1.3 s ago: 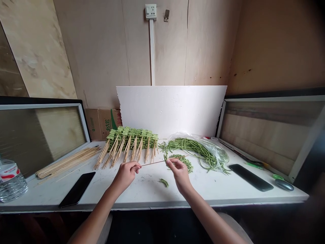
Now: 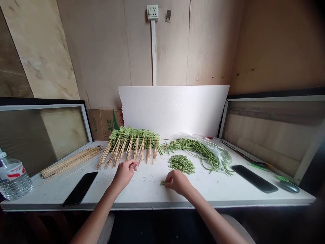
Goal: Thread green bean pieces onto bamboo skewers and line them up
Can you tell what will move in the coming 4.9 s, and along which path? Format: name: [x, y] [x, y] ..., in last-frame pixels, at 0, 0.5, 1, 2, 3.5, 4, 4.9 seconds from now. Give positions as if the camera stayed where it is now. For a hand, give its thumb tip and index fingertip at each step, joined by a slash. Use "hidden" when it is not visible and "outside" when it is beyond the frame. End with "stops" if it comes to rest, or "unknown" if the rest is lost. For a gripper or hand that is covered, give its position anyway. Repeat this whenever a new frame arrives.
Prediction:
bamboo skewer: [153, 153] [154, 154] [159, 158] [158, 158] stops
short green bean piece: [159, 150] [160, 151] [164, 157] [163, 157] stops
short green bean piece: [161, 150] [162, 151] [166, 156] [165, 156] [162, 158] stops
short green bean piece: [165, 182] [177, 156] [187, 148] [186, 151] [182, 153] stops
right hand: [168, 185]/[166, 185] [178, 156]/[176, 158] [188, 151]/[187, 148] [188, 151]/[186, 152] [184, 152]/[181, 152] stops

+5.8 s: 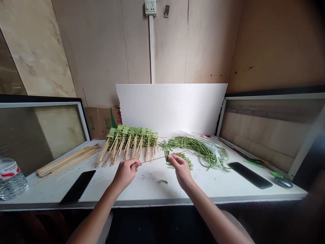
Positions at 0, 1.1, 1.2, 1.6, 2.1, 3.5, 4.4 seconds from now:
short green bean piece: [166, 157] [160, 151] [160, 152] [161, 155] [160, 155] [160, 156] [165, 158]
short green bean piece: [167, 157] [161, 151] [162, 152] [163, 154] [162, 155] [161, 155] [167, 158]
short green bean piece: [169, 157] [163, 151] [164, 152] [165, 154] [164, 155] [163, 155] [168, 158]
curved green bean piece: [163, 181] [177, 155] [179, 152] [183, 149] [182, 151] [179, 151] [170, 158]
right hand: [170, 156]/[169, 158] [178, 153]/[176, 156] [181, 151]/[178, 153] [185, 148]/[182, 149] [184, 149]/[181, 149] [181, 150]/[179, 151] [171, 156]/[169, 159]

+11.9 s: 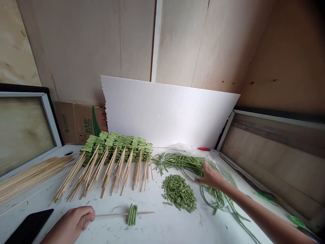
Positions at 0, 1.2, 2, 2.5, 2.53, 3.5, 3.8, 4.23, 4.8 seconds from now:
bamboo skewer: [121, 214] [123, 214] [121, 215] [122, 214] [122, 214] [112, 220] stops
short green bean piece: [129, 214] [132, 214] [130, 217] [130, 213] [131, 212] [124, 220] stops
short green bean piece: [132, 215] [134, 214] [133, 216] [132, 213] [132, 212] [126, 221] stops
short green bean piece: [134, 215] [136, 214] [135, 216] [134, 213] [134, 212] [128, 220] stops
curved green bean piece: [136, 215] [138, 214] [137, 215] [136, 213] [137, 212] [130, 222] stops
long green bean: hidden hidden [199, 176] [218, 151] [219, 149] [160, 192] [144, 206] [123, 219] outside
left hand: [89, 216]/[85, 226] [93, 214]/[89, 227] [91, 217]/[85, 231] [93, 213]/[93, 224] [93, 213]/[93, 223] [115, 220]/[122, 210] [103, 224]/[115, 213] [94, 218]/[114, 205] outside/[128, 222]

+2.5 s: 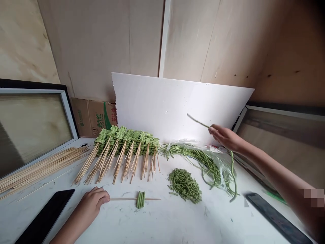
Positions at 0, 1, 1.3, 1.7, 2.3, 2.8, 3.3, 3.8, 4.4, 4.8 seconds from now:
bamboo skewer: [131, 199] [123, 202] stops
short green bean piece: [140, 199] [135, 203] stops
curved green bean piece: [144, 199] [139, 203] stops
long green bean: [227, 144] [168, 179] [153, 191] [134, 200] [121, 227] outside outside [110, 243] [108, 243] outside
left hand: [107, 196]/[107, 204] [126, 200]/[132, 194] [116, 204]/[126, 197] [109, 198]/[125, 189] [135, 227]/[138, 204] [152, 230]/[155, 226] [162, 239]/[164, 236] [159, 232]/[163, 240] [158, 230]/[162, 235] [162, 234]/[166, 234]
right hand: [208, 130]/[212, 137] [175, 189]/[163, 187] [192, 195]/[183, 186] [197, 210]/[192, 197] [189, 220]/[186, 227] [177, 239]/[175, 225] outside/[169, 241] [169, 238]/outside [163, 243]/[164, 239] [166, 238]/[165, 240]

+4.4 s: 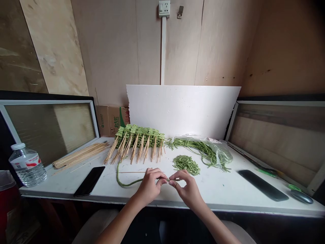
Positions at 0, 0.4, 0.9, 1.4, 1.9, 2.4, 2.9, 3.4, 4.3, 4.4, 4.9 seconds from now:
snapped green bean piece: hidden hidden hidden hidden hidden [172, 180] [179, 179] hidden hidden hidden hidden
snapped green bean piece: hidden hidden hidden hidden hidden hidden hidden hidden hidden [171, 182] [180, 177]
left hand: [165, 178]/[168, 181] [168, 179]/[171, 179] [166, 180]/[170, 185] [165, 180]/[169, 186] [166, 181]/[169, 189] [167, 178]/[168, 186] [164, 175]/[170, 175] [167, 182]/[168, 166] [164, 184]/[171, 187] [163, 183]/[170, 186] [165, 179]/[167, 173]
right hand: [169, 180]/[169, 181] [171, 178]/[170, 181] [170, 181]/[169, 183] [169, 181]/[168, 184] [170, 181]/[170, 185] [170, 178]/[170, 181] [177, 175]/[177, 174] [169, 180]/[168, 179] [169, 180]/[170, 184] [170, 179]/[170, 184] [177, 175]/[178, 177]

